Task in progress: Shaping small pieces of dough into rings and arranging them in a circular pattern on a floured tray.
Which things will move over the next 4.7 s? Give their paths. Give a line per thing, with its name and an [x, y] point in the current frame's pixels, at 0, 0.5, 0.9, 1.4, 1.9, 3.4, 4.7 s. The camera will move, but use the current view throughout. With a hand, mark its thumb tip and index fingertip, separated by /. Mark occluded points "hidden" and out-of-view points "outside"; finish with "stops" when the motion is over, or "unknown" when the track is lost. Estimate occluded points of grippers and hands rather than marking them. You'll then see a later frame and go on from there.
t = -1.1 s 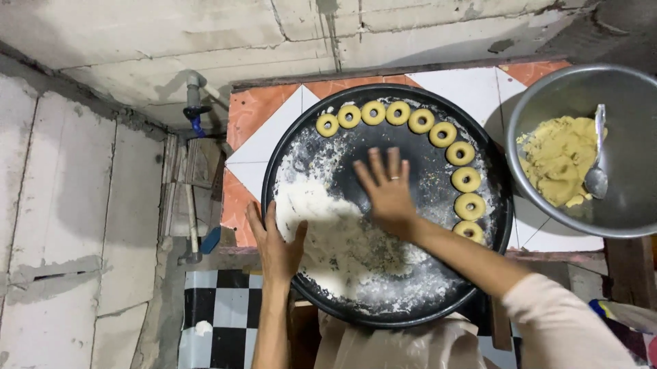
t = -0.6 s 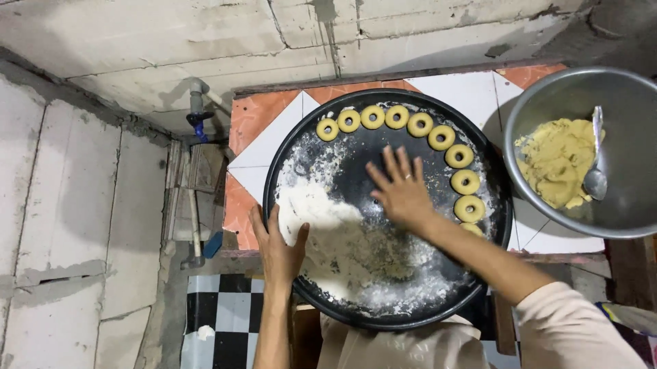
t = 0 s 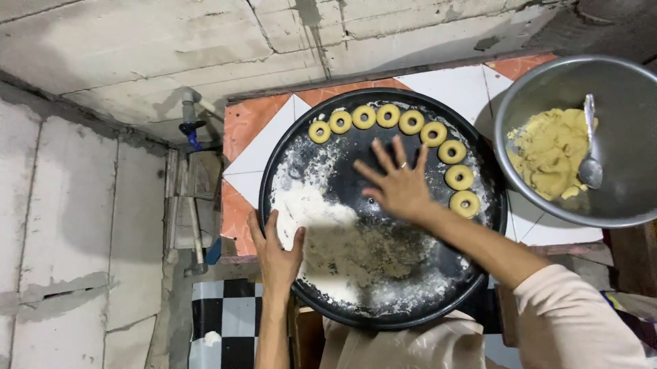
left hand: [305, 227]/[276, 210] [306, 229]/[278, 212] [308, 229]/[273, 209] [309, 229]/[266, 206] [310, 228]/[267, 205] [308, 228]/[270, 210] [385, 160]/[371, 132]
right hand: [358, 192]/[354, 163] [363, 161]/[370, 131] [314, 187]/[317, 155] [334, 211]/[328, 174] [354, 203]/[348, 165] [366, 168]/[367, 142] [514, 211]/[502, 231]

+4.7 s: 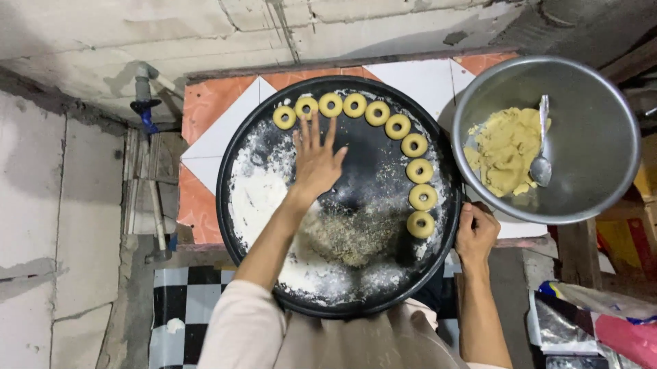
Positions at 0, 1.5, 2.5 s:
left hand: [348, 149]/[335, 119] [394, 173]/[379, 132] [367, 178]/[358, 141]
right hand: [469, 203]/[458, 222] [468, 205]/[456, 204] [469, 204]/[456, 210]

